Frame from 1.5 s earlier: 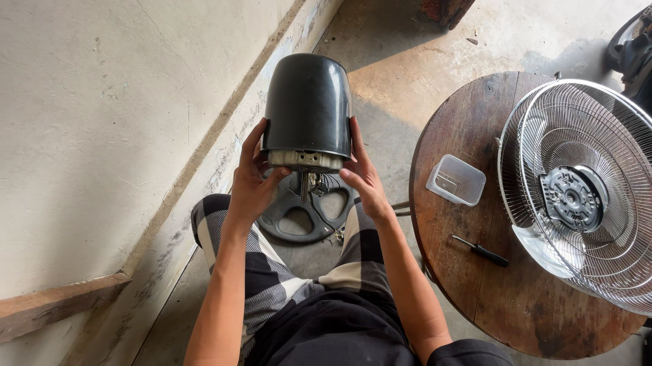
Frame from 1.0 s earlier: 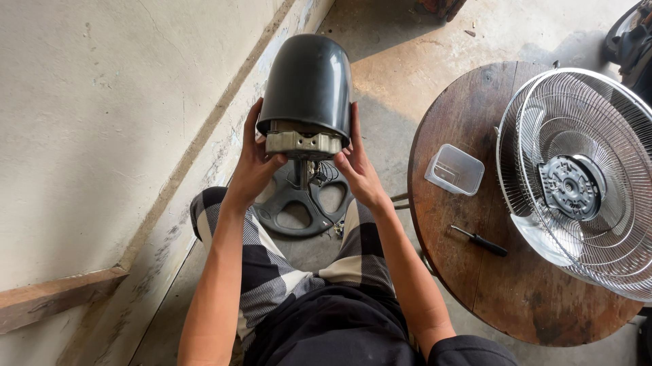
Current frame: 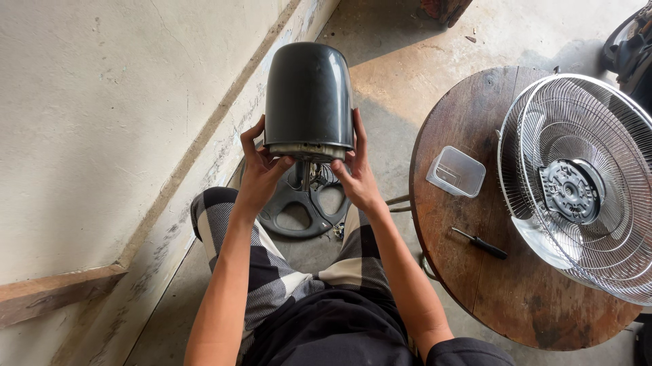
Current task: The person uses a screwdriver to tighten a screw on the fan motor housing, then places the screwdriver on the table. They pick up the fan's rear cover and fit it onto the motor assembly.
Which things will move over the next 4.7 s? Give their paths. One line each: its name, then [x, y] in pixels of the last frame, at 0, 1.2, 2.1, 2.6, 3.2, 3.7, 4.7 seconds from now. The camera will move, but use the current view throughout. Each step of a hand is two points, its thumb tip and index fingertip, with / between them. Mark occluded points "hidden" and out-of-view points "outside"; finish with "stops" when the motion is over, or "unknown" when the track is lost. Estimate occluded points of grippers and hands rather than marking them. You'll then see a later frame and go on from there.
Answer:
left hand: [293, 159]/[263, 119] [261, 121]/[279, 122] [253, 115]/[285, 122] [254, 130]/[292, 146] [272, 153]/[265, 105] [292, 166]/[273, 58] [312, 158]/[265, 67]
right hand: [335, 163]/[360, 114] [359, 127]/[353, 100] [349, 128]/[351, 105] [355, 135]/[339, 125] [355, 139]/[349, 117] [322, 169]/[360, 70] [321, 156]/[357, 75]

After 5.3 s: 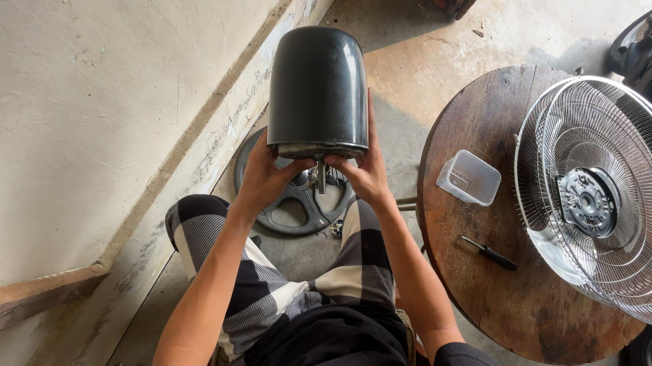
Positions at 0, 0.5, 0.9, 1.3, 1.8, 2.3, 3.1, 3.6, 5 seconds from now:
black dome-shaped motor cover: [318, 88] [322, 91] [331, 73] [331, 86] [328, 90] [325, 96] [321, 98] [325, 106] [321, 106]
metal fan motor with shaft: [319, 153] [329, 153] [342, 143] [336, 154] [329, 152] [321, 161] stops
left hand: [313, 165]/[298, 127] [274, 154]/[287, 112] [289, 119]/[293, 111] [280, 136]/[281, 86] [273, 134]/[292, 97] [325, 169]/[287, 102] [341, 178]/[282, 109] [347, 172]/[285, 113] [333, 168]/[278, 122]
right hand: [324, 164]/[370, 97] [393, 135]/[370, 98] [390, 108]/[358, 112] [392, 127]/[366, 122] [377, 134]/[371, 99] [363, 145]/[372, 99] [377, 149]/[373, 107] [366, 136]/[359, 105] [371, 135]/[358, 111]

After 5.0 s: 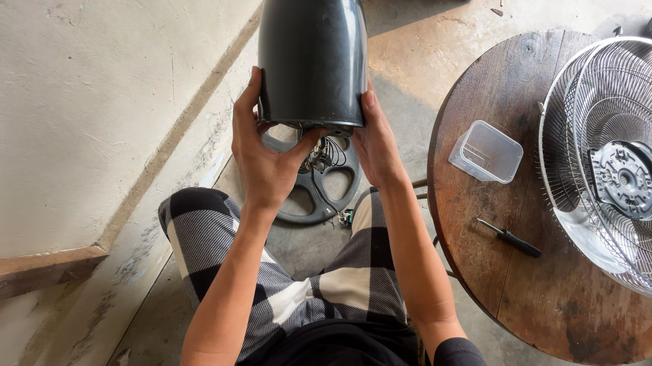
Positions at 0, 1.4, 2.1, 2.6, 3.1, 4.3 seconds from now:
black dome-shaped motor cover: [312, 57] [316, 55] [315, 53] [314, 41] [319, 49] [314, 21]
metal fan motor with shaft: [316, 129] [318, 131] [332, 129] [332, 117] [343, 120] [320, 99]
left hand: [326, 130]/[259, 71] [258, 9]/[315, 24] [244, 28]/[308, 32] [242, 17]/[286, 10] [246, 35]/[288, 61] [311, 125]/[255, 29]
right hand: [370, 94]/[357, 71] [332, 139]/[390, 71] [348, 109]/[381, 65] [334, 121]/[386, 78] [319, 116]/[385, 66] [317, 119]/[382, 62]

